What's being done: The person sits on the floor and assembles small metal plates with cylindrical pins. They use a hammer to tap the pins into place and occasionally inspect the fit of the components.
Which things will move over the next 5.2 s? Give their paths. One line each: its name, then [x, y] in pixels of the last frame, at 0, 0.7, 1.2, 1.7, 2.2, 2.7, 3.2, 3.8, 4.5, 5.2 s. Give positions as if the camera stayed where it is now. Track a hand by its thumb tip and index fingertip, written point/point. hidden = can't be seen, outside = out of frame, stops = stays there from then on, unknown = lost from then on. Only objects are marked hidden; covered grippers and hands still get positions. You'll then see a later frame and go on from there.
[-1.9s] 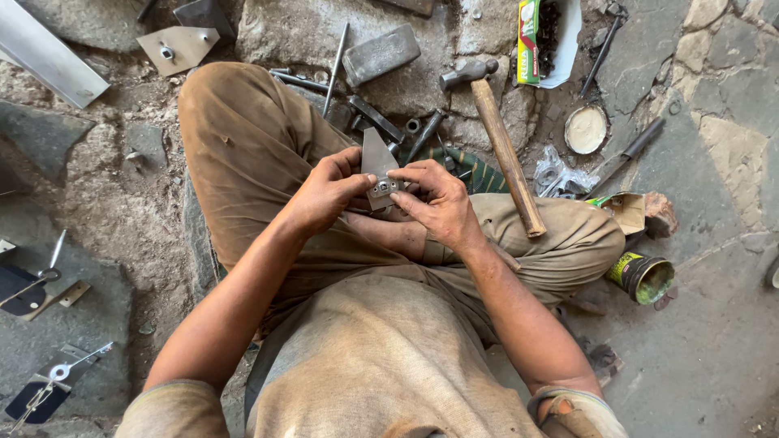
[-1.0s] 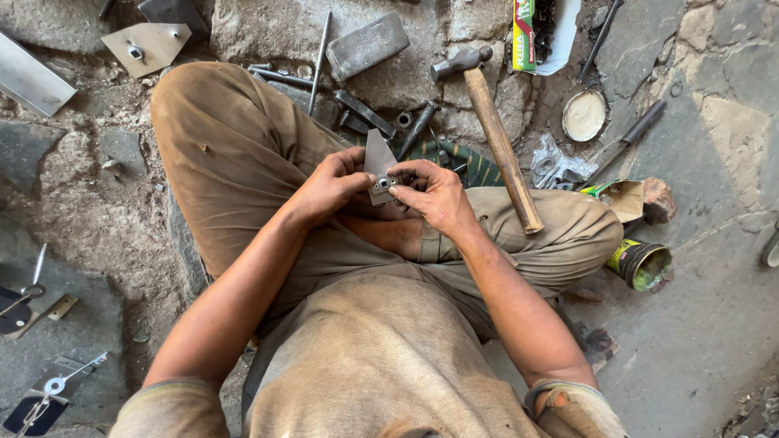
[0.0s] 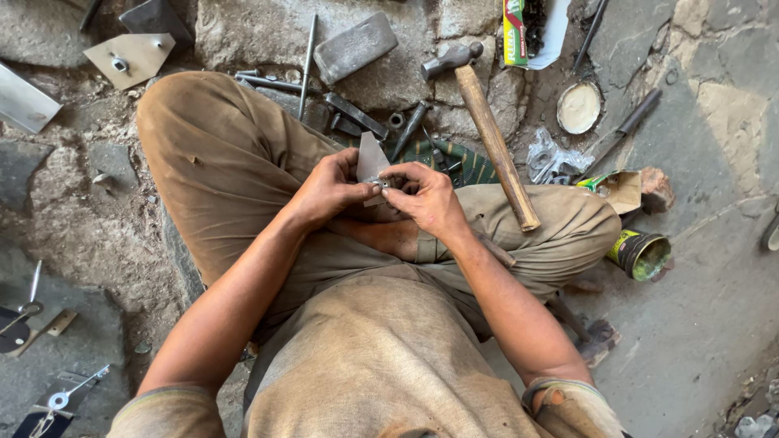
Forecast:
tapered metal plate with bushing: [372, 170] [319, 169] [307, 158] [300, 165] [322, 154] [357, 149] [391, 181] [407, 228] [405, 233] [390, 187]
left hand: [376, 188]/[380, 164] [330, 182]/[317, 168] [320, 171]/[310, 157] [313, 180]/[304, 162] [335, 166]/[324, 138] [370, 173]/[362, 152] [375, 190]/[391, 173] [397, 240]/[420, 235] [398, 239]/[416, 234] [362, 212]/[385, 212]
right hand: [384, 194]/[382, 177] [575, 154]/[577, 142] [508, 158]/[518, 135] [494, 110]/[499, 101] [483, 77]/[488, 73] [384, 171]/[387, 158] [393, 167]/[385, 165] [428, 211]/[415, 205] [421, 214]/[400, 208] [375, 118]/[369, 118]

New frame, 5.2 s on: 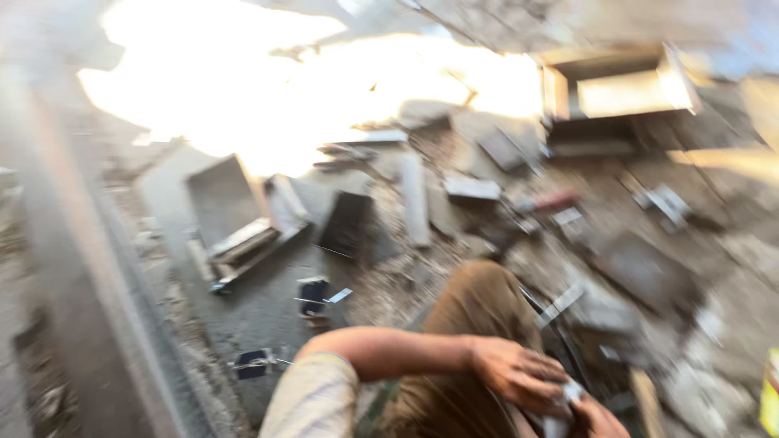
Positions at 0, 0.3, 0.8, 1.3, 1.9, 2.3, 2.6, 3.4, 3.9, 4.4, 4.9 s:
tapered metal plate with bushing: [561, 409] [556, 380] [547, 336] [580, 340] [556, 376] [556, 337] [556, 331] [559, 305] [571, 306] [580, 306] [576, 317]
large ball-peen hammer with light wooden handle: [646, 404] [646, 404] [646, 404] [646, 404] [646, 404] [646, 404] hidden hidden outside [655, 331] [636, 331]
small rectangular steel block: [617, 321] [617, 321] [617, 321] [617, 321] [617, 321] [617, 321] [617, 321] [609, 302] [617, 304] stops
left hand: [536, 394]/[557, 407] [524, 375]/[553, 367] [530, 326]/[528, 326] [596, 309]/[571, 323] [586, 345]/[577, 354] [576, 305]/[567, 321] [573, 296]/[559, 314] [564, 268]/[555, 289] [579, 272]/[566, 295] stops
right hand: [571, 358]/[565, 356] [551, 327]/[549, 325] [539, 317]/[540, 311] [588, 336]/[581, 312] [586, 370]/[578, 356] [581, 333]/[574, 328] [586, 326]/[576, 322] [571, 316]/[620, 319] [608, 436]/[627, 427] [640, 366]/[680, 332] [631, 357]/[646, 318]

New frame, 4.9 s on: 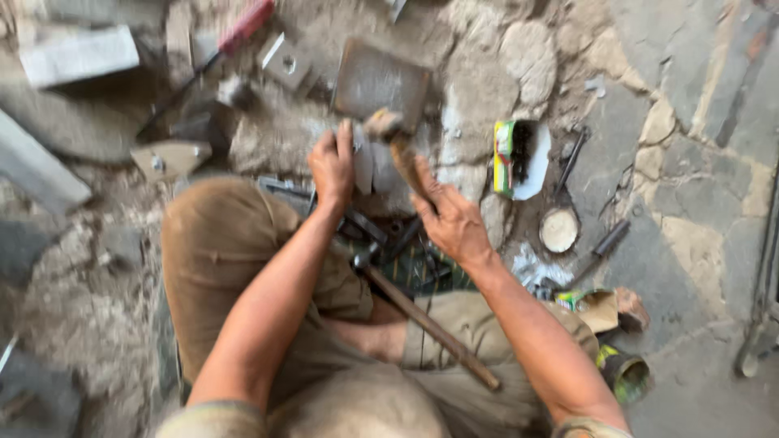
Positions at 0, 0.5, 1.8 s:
tapered metal plate with bushing: [362, 161] [353, 153] [392, 170]
large ball-peen hammer with light wooden handle: [411, 170] [486, 221] [527, 201]
left hand: [345, 115]/[339, 141] [328, 126]/[328, 148] [512, 270]/[517, 252]
right hand: [416, 197]/[415, 163] [454, 238]/[455, 206] [660, 360]/[635, 326]

